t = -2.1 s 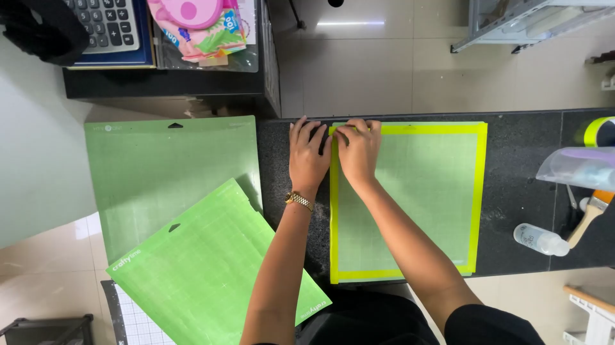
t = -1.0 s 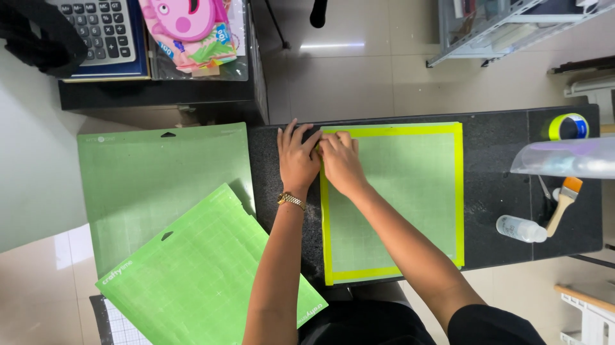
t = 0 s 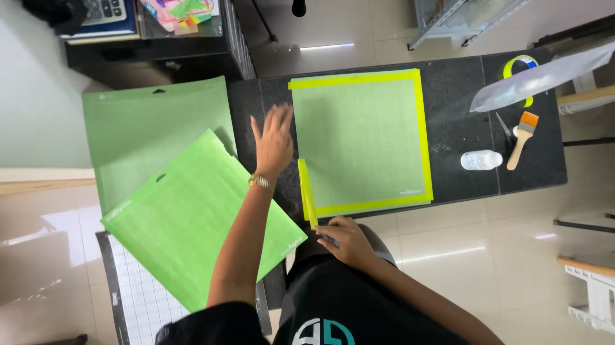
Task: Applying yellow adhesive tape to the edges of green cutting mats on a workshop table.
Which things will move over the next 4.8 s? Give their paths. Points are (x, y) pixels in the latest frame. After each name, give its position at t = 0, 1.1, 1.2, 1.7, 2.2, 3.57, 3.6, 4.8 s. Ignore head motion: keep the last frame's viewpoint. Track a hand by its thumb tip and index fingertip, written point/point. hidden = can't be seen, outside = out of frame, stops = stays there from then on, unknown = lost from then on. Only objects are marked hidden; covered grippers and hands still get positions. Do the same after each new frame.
strip of yellow tape: (305, 182) (344, 312) (342, 310) (341, 303) (341, 314) (329, 334) (322, 334) (142, 187)
left hand: (285, 135)/(292, 109) (317, 236)/(317, 222) (316, 232)/(317, 223) (316, 229)/(316, 228) (316, 256)/(317, 253) (247, 342)/(243, 336) (239, 342)/(233, 336) (96, 224)/(97, 225)
right hand: (320, 238)/(316, 232) outside outside outside outside (406, 304)/(444, 301) (399, 304)/(439, 300) (204, 141)/(208, 136)

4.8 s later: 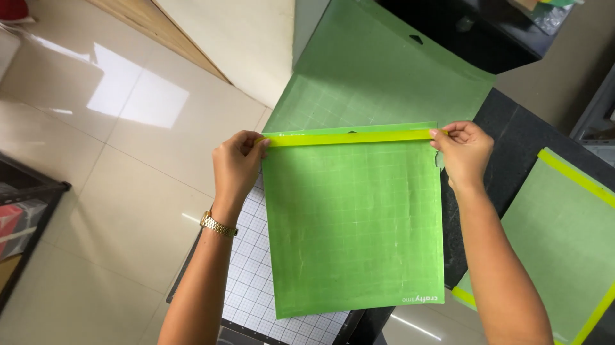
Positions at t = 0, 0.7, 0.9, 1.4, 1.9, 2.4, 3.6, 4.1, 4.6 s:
left hand: (267, 142)/(264, 141) (269, 140)/(267, 142) (271, 141)/(269, 143) (272, 145)/(269, 145) (271, 145)/(268, 146) (270, 143)/(268, 143) (274, 144)/(258, 136) (261, 146)/(244, 128) (292, 167)/(291, 141)
right hand: (431, 131)/(443, 130) (431, 129)/(441, 128) (432, 130)/(443, 129) (432, 130)/(443, 129) (431, 130)/(443, 129) (430, 128)/(441, 128) (430, 131)/(452, 118) (436, 129)/(456, 120) (386, 154)/(387, 138)

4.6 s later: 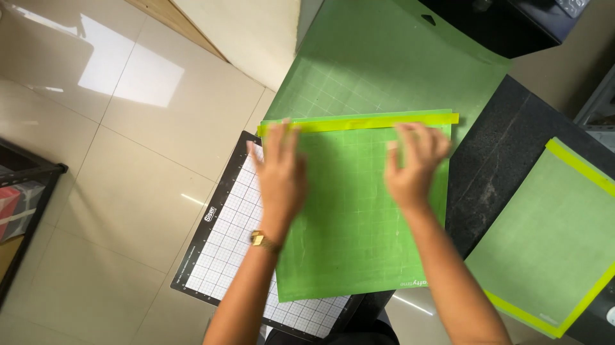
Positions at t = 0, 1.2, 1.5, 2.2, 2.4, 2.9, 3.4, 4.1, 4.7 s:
left hand: (297, 153)/(297, 127) (324, 155)/(284, 122) (339, 160)/(351, 119) (398, 154)/(394, 120) (394, 153)/(395, 119) (397, 153)/(393, 118) (398, 153)/(395, 117) (398, 155)/(401, 120) (400, 156)/(405, 124)
right hand: (394, 142)/(396, 125) (422, 138)/(434, 121) (448, 118)/(459, 116) (400, 130)/(403, 130) (392, 146)/(392, 144) (453, 110)/(457, 110) (449, 111)/(453, 112) (448, 113)/(451, 114) (408, 139)/(410, 119)

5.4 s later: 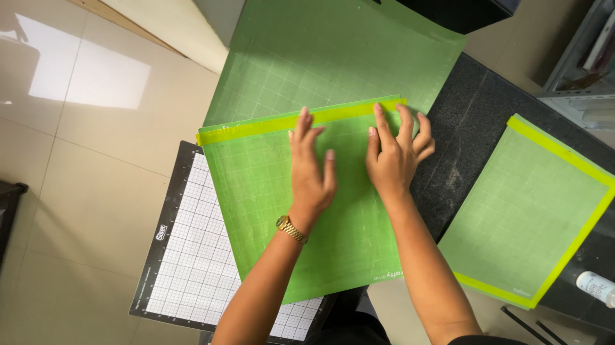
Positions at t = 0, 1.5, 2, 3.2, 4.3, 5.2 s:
strip of yellow tape: (300, 120) (300, 120) (301, 117) (293, 119) (259, 148) (264, 161)
left hand: (330, 152)/(324, 125) (372, 167)/(366, 125) (378, 174)/(383, 139) (377, 184)/(385, 149) (328, 180)/(329, 173) (278, 166)/(248, 135)
right hand: (375, 129)/(375, 107) (405, 109)/(405, 98) (409, 102)/(406, 100) (347, 146)/(352, 151) (327, 143)/(333, 139) (346, 147)/(357, 157)

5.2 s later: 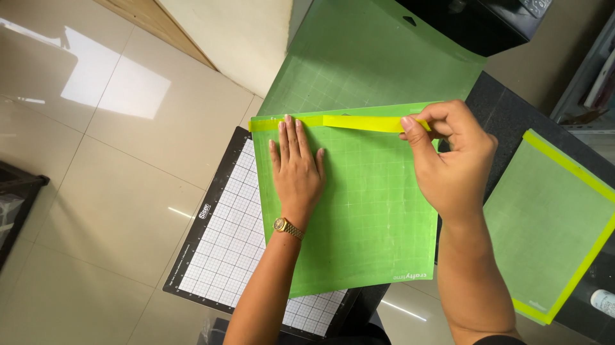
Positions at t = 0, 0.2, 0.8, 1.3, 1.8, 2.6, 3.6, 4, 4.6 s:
left hand: (320, 154)/(298, 123) (322, 150)/(294, 123) (317, 142)/(290, 116) (317, 140)/(292, 115) (314, 138)/(293, 114) (313, 138)/(308, 114) (322, 139)/(314, 116) stops
right hand: (407, 117)/(417, 125) (414, 104)/(430, 113) (431, 102)/(437, 107) (424, 100)/(428, 104) (422, 102)/(424, 105) (421, 102)/(424, 106) (420, 103)/(425, 106) (421, 103)/(426, 108) (423, 105)/(448, 102)

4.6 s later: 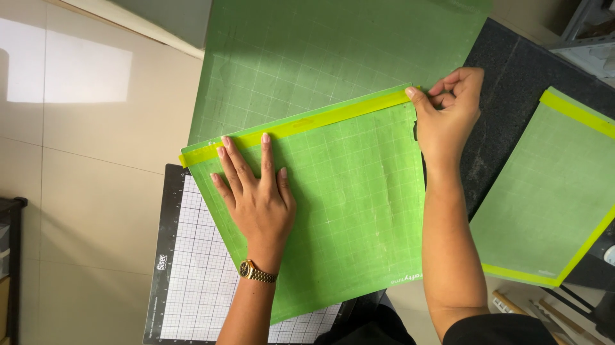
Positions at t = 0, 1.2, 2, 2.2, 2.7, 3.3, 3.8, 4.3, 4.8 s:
bright green cutting mat with torn edge: (321, 208) (321, 208) (321, 208) (321, 208) (321, 208) (314, 204) (371, 219) (347, 203) (334, 188)
left hand: (280, 167)/(264, 136) (278, 171)/(259, 139) (280, 174)/(261, 141) (279, 173)/(261, 140) (276, 180)/(256, 146) (163, 266)/(154, 235) (252, 282)/(240, 248) (287, 289)/(285, 274) (497, 324)/(523, 316)
right hand: (409, 88)/(444, 86) (335, 147)/(349, 107) (332, 141)/(351, 103) (388, 125)/(421, 94) (276, 175)/(267, 143) (416, 254)/(430, 247) (464, 301)/(480, 292) (452, 300)/(458, 280) (578, 308)/(577, 301)

